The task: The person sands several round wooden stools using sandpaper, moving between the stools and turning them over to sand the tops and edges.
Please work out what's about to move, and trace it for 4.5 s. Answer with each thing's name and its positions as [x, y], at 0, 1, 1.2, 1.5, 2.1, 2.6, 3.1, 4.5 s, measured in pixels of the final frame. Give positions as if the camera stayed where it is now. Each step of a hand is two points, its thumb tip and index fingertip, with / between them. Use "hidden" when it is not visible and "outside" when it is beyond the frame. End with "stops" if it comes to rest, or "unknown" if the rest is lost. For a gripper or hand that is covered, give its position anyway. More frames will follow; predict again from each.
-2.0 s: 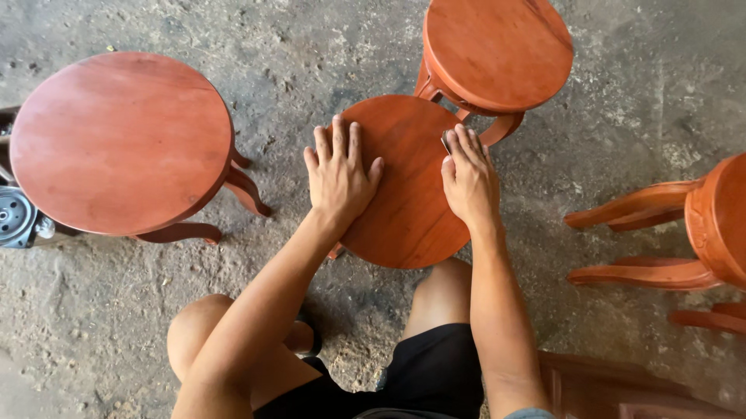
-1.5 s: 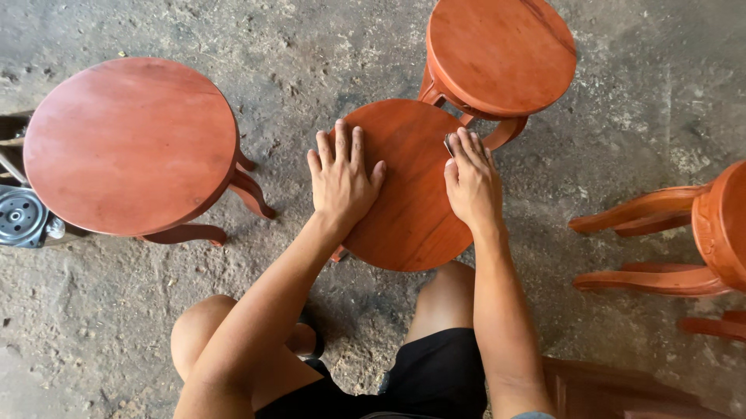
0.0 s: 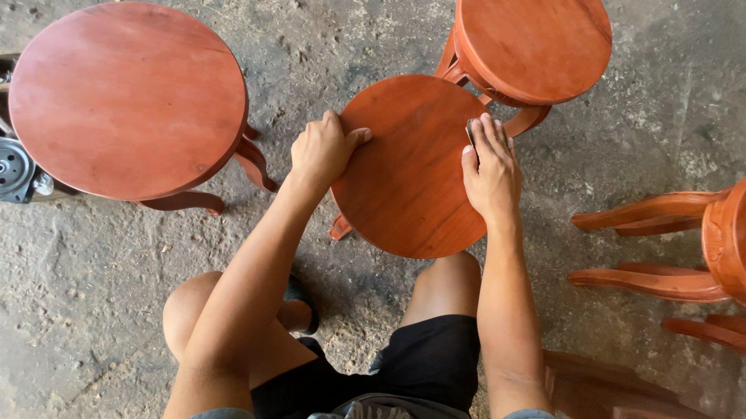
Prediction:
folded piece of sandpaper: [472, 132] [470, 132] [471, 131] [470, 131] [469, 131] [472, 132] [467, 138] [479, 146]
left hand: [369, 132]/[334, 131] [383, 142]/[361, 99] [384, 141]/[355, 95] [384, 140]/[354, 94] [383, 140]/[353, 94] [385, 140]/[355, 93] [382, 140]/[355, 95] [367, 133]/[343, 110]

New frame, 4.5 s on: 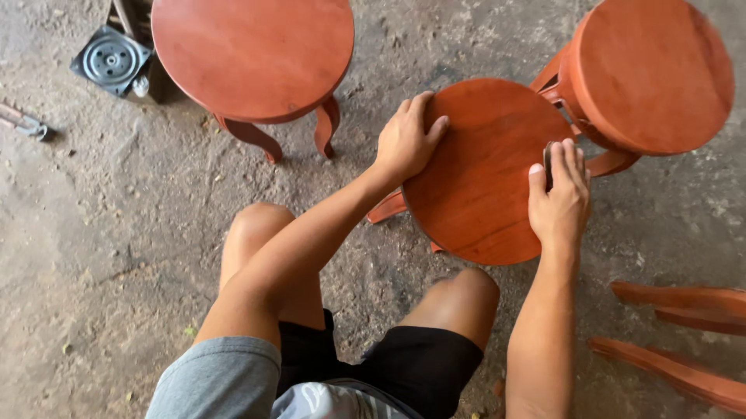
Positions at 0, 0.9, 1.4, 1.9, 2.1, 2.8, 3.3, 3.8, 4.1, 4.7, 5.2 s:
folded piece of sandpaper: [549, 163] [556, 153] [560, 160] [561, 160] [560, 164] [562, 162] [560, 161] [567, 153] [562, 154] [536, 124] [429, 189]
wide round wooden stool: [252, 35] [249, 35] [259, 45] [259, 23] [255, 11] [230, 5] [280, 3] [265, 11] stops
left hand: [444, 118]/[428, 91] [335, 98]/[331, 51] [258, 138]/[247, 83] [244, 93]/[238, 46] [249, 81]/[233, 35] [265, 81]/[235, 37] [307, 82]/[280, 37] [427, 128]/[424, 90] [425, 135]/[427, 104] [411, 128]/[444, 126] [409, 126]/[440, 124]
right hand: [537, 165]/[556, 141] [550, 164]/[558, 146] [553, 169]/[562, 151] [556, 171]/[565, 153] [556, 172]/[566, 154] [555, 168]/[564, 150] [557, 169]/[568, 151] [559, 164]/[569, 146] [552, 165]/[565, 145] [522, 130]/[535, 109] [422, 218]/[426, 189]

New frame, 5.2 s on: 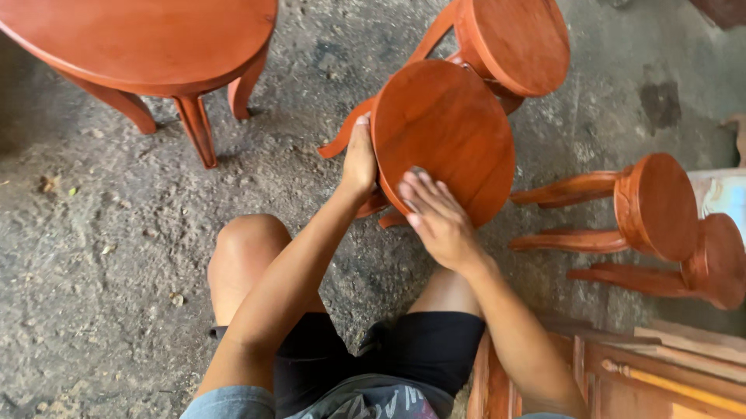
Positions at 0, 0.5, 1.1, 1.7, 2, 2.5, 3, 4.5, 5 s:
folded piece of sandpaper: [416, 178] [511, 177] [530, 116] [516, 224] [464, 247] [393, 192] [433, 232] [327, 124] [413, 64]
left hand: [361, 119]/[385, 111] [386, 119]/[382, 106] [405, 128]/[394, 90] [403, 129]/[392, 91] [398, 129]/[387, 90] [392, 128]/[385, 101] [396, 129]/[388, 100] [331, 149]/[329, 116] [412, 75]/[421, 61]
right hand: [419, 207]/[413, 179] [514, 188]/[517, 170] [526, 128]/[514, 131] [510, 225]/[503, 214] [452, 256]/[443, 250] [387, 233]/[375, 208] [427, 251]/[417, 240] [443, 147]/[449, 125] [450, 145]/[452, 129]

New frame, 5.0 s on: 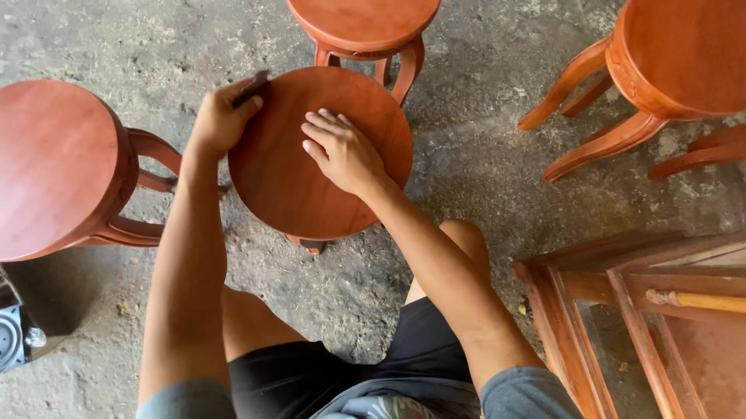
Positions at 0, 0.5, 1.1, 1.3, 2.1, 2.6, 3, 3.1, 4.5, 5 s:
folded piece of sandpaper: [249, 88] [238, 147] [284, 197] [289, 151] [292, 153] [298, 155] [295, 164] [294, 168] [287, 153] [211, 184]
wide round wooden stool: [41, 170] [41, 170] [41, 170] [41, 170] [41, 170] [41, 170] [41, 170] [41, 170] hidden [17, 184]
left hand: [254, 99]/[258, 81] [245, 163]/[235, 139] [270, 211]/[264, 198] [275, 155]/[270, 149] [265, 162]/[261, 165] [273, 170]/[265, 168] [295, 175]/[274, 156] [307, 177]/[281, 156] unknown
right hand: [309, 142]/[308, 125] [319, 143]/[316, 122] [318, 134]/[316, 108] [328, 129]/[321, 102] [295, 161]/[304, 143] [303, 159]/[308, 148] [307, 164]/[281, 156] [301, 172]/[279, 157] [284, 161]/[281, 138] [217, 199]/[206, 172]

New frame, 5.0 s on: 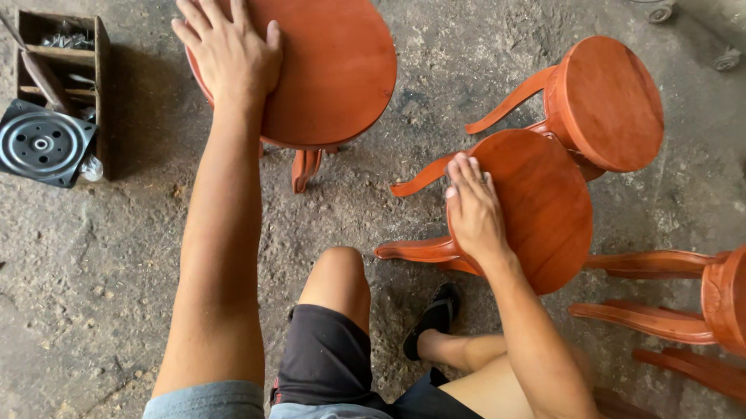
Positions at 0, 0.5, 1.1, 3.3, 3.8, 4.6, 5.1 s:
folded piece of sandpaper: [455, 175] [449, 177] [469, 171] [479, 163] [488, 169] [475, 174] [345, 211]
wide round wooden stool: [294, 58] [293, 52] [310, 79] hidden hidden [287, 172] [223, 204]
left hand: [270, 20]/outside [261, 12]/outside [393, 117]/[369, 62] unknown
right hand: [453, 190]/[455, 162] [453, 189]/[453, 163] [469, 186]/[475, 158] [479, 175]/[479, 150] [487, 180]/[487, 156] [463, 192]/[470, 169] [355, 218]/[342, 211]

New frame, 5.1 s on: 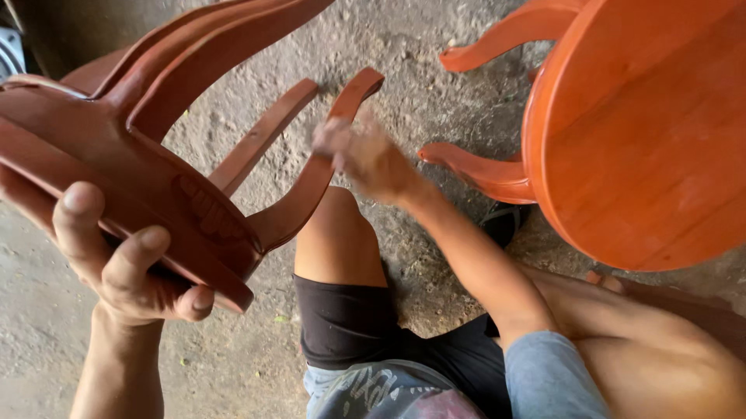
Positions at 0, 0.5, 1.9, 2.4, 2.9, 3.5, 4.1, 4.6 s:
folded piece of sandpaper: [328, 142] [305, 168] [632, 140] [610, 150] [605, 150] [611, 149] stops
wide round wooden stool: [111, 192] [123, 165] [221, 13] [288, 18] [289, 47] [286, 54] stops
left hand: [209, 279]/[167, 228] [230, 239]/[190, 188] outside [467, 37]/outside [546, 117]/[504, 53] [528, 133]/[505, 85] [485, 129]/[577, 86] [486, 153]/[572, 90]
right hand: [342, 152]/[326, 141] [306, 163]/[319, 163] [589, 173]/[606, 138] [566, 169]/[584, 135] [559, 168]/[585, 128] [560, 171]/[586, 130] [561, 169]/[586, 127] [561, 165]/[587, 124]

